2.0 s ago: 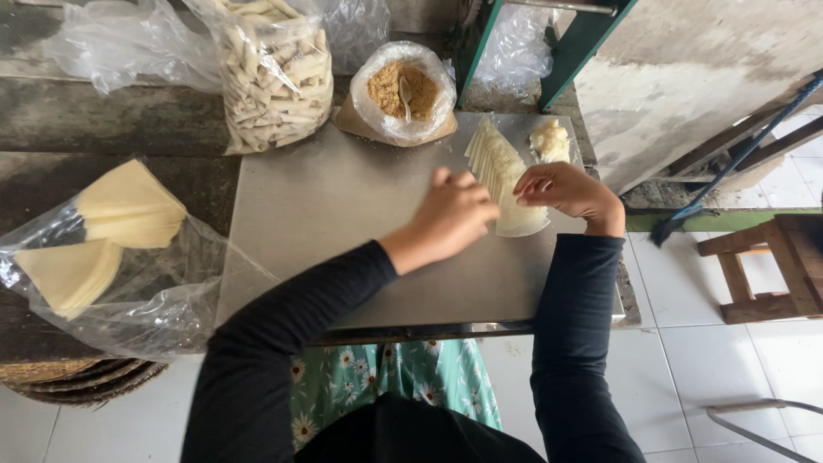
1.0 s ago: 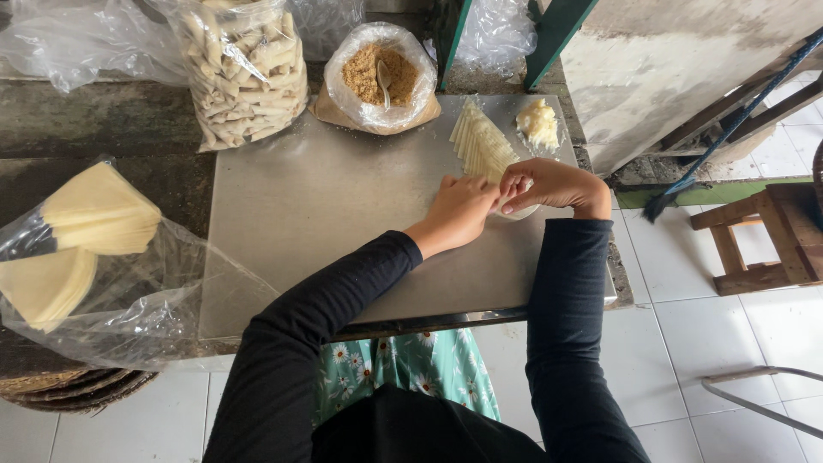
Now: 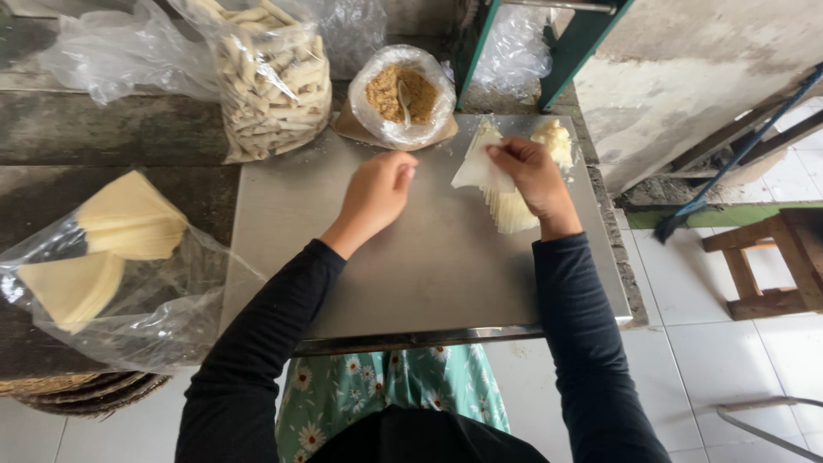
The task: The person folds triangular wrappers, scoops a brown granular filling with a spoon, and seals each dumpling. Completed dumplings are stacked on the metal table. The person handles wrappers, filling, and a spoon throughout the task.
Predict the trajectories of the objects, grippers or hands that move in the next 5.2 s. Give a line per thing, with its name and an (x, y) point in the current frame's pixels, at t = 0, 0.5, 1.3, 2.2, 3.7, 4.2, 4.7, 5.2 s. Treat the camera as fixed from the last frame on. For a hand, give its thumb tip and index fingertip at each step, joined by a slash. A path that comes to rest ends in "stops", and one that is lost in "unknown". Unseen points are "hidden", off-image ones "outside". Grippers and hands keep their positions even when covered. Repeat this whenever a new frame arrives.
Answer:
small pale plastic spoon: (404, 99) (404, 99) (399, 73) (429, 84) (436, 215) (417, 155) (398, 94) (398, 94)
thin triangular pastry wrapper: (478, 166) (402, 179) (407, 193) (409, 192) (410, 200) (411, 200) (409, 194) (406, 192)
left hand: (413, 172)/(416, 167) (385, 178)/(384, 180) (391, 201)/(383, 178) (396, 195)/(386, 191) (388, 194)/(388, 185) (392, 202)/(393, 187) (404, 201)/(397, 194) (403, 203)/(400, 199)
right hand: (493, 146)/(490, 153) (403, 200)/(402, 189) (399, 73)/(397, 63) (464, 74)/(451, 76) (456, 240)/(444, 225) (430, 107)/(432, 91) (434, 203)/(441, 194) (426, 203)/(428, 196)

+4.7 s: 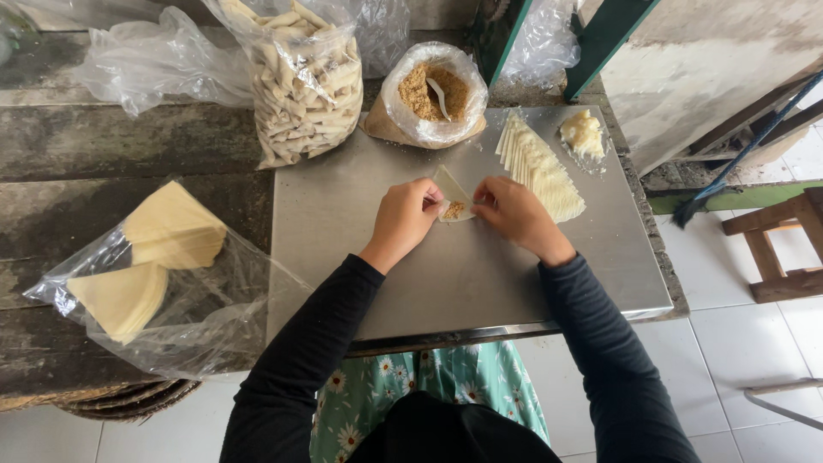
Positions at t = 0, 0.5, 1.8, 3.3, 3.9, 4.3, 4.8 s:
left hand: (445, 204)/(437, 198) (444, 207)/(441, 203) (444, 209)/(436, 206) (438, 207)/(432, 209) (439, 196)/(431, 190) (437, 196)/(431, 196) (436, 189)/(427, 185)
right hand: (475, 206)/(480, 197) (468, 207)/(470, 199) (450, 215)/(446, 205) (446, 204)/(454, 197) (446, 196)/(454, 193) (452, 200)/(451, 194) (447, 186)/(452, 182)

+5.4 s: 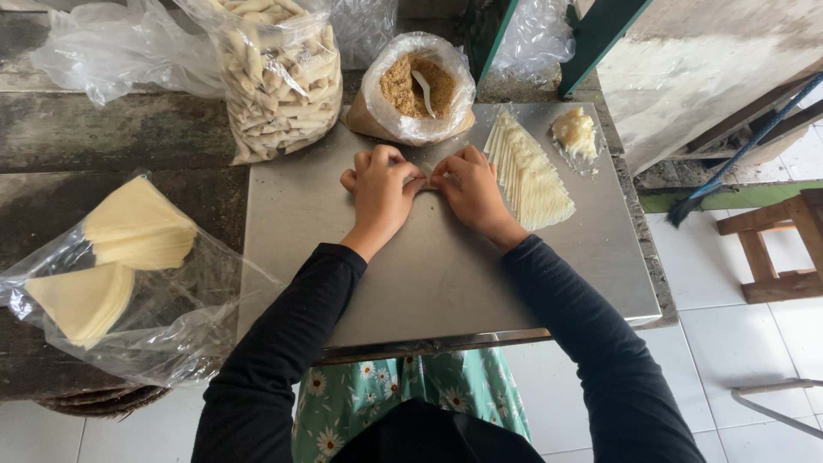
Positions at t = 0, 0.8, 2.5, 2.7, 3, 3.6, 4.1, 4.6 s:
thin triangular pastry wrapper: (545, 203) (545, 203) (545, 203) (545, 203) (548, 210) (552, 203) (508, 218) (450, 230)
right hand: (434, 183)/(437, 179) (457, 200)/(430, 184) (537, 186)/(539, 180) (544, 197)/(543, 195) (542, 195)/(532, 195) (574, 218)/(568, 196) (553, 221)/(549, 205) (455, 139)/(455, 117)

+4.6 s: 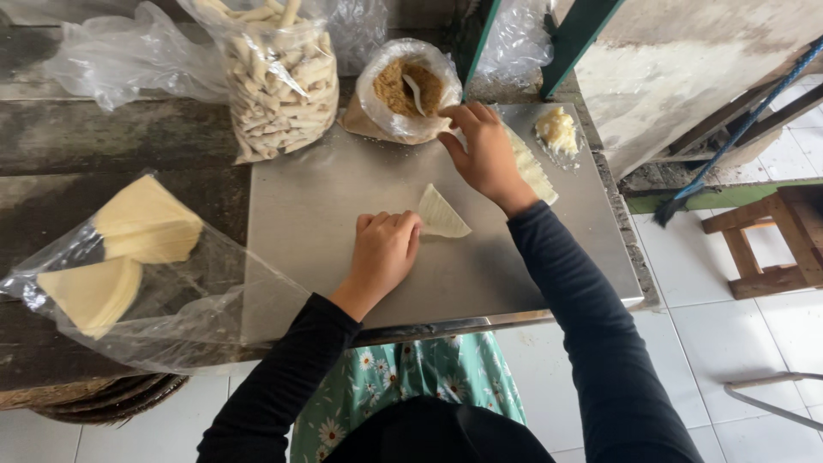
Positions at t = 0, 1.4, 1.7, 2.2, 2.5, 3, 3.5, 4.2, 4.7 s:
small pale plastic spoon: (414, 91) (410, 72) (410, 71) (430, 85) (440, 86) (456, 199) (448, 229) (464, 229) (451, 112)
left hand: (418, 226)/(417, 230) (416, 226)/(411, 226) (418, 228)/(412, 226) (415, 226)/(411, 217) (418, 229)/(412, 216) (416, 229)/(413, 214) (417, 230)/(413, 215) (418, 228)/(414, 213) (421, 229)/(422, 215)
right hand: (443, 136)/(443, 115) (419, 65)/(418, 61) (420, 64)/(417, 60) (450, 71)/(444, 70) (481, 77)/(470, 77) (502, 188)/(490, 188) (468, 246)/(465, 236) (482, 256)/(474, 246) (469, 136)/(465, 128)

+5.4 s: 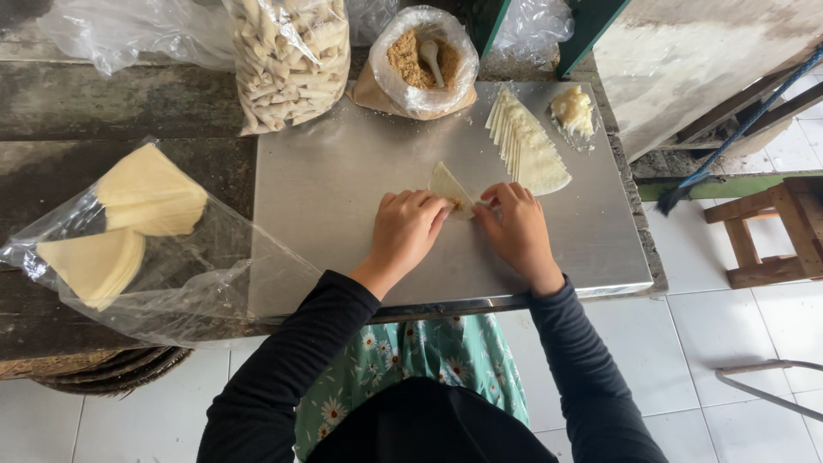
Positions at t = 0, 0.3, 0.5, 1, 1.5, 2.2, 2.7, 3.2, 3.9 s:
left hand: (444, 211)/(444, 209) (446, 212)/(444, 212) (445, 215)/(444, 211) (445, 220)/(443, 207) (440, 206)/(437, 208) (437, 194)/(431, 185) (439, 202)/(436, 205) (448, 195)/(438, 197) (445, 194)/(435, 190)
right hand: (477, 207)/(486, 199) (475, 213)/(481, 208) (472, 209)/(478, 203) (460, 215)/(455, 197) (452, 219)/(448, 203) (450, 193)/(452, 185) (452, 208)/(454, 200) (453, 194)/(458, 188) (455, 192)/(457, 184)

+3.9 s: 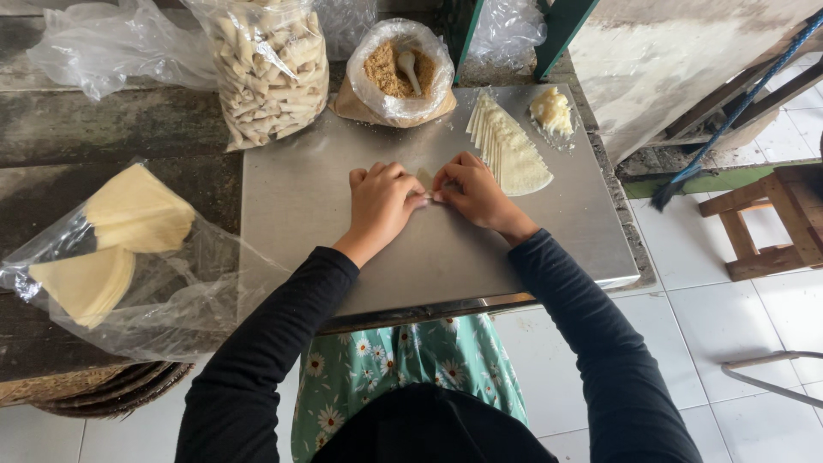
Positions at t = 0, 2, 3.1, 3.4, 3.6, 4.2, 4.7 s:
thin triangular pastry wrapper: (525, 172) (525, 172) (527, 116) (462, 104) (427, 169) (428, 184) (425, 182)
left hand: (428, 198)/(418, 194) (335, 4)/outside (500, 199)/(508, 187) (432, 173)/(440, 158) (404, 167)/(405, 168) (415, 184)/(406, 170) (414, 182)/(405, 170)
right hand: (438, 195)/(439, 188) (521, 137)/(519, 123) (530, 98)/(528, 94) (472, 103)/(468, 98) (426, 180)/(423, 172) (420, 91)/(413, 84) (396, 51)/(394, 48)

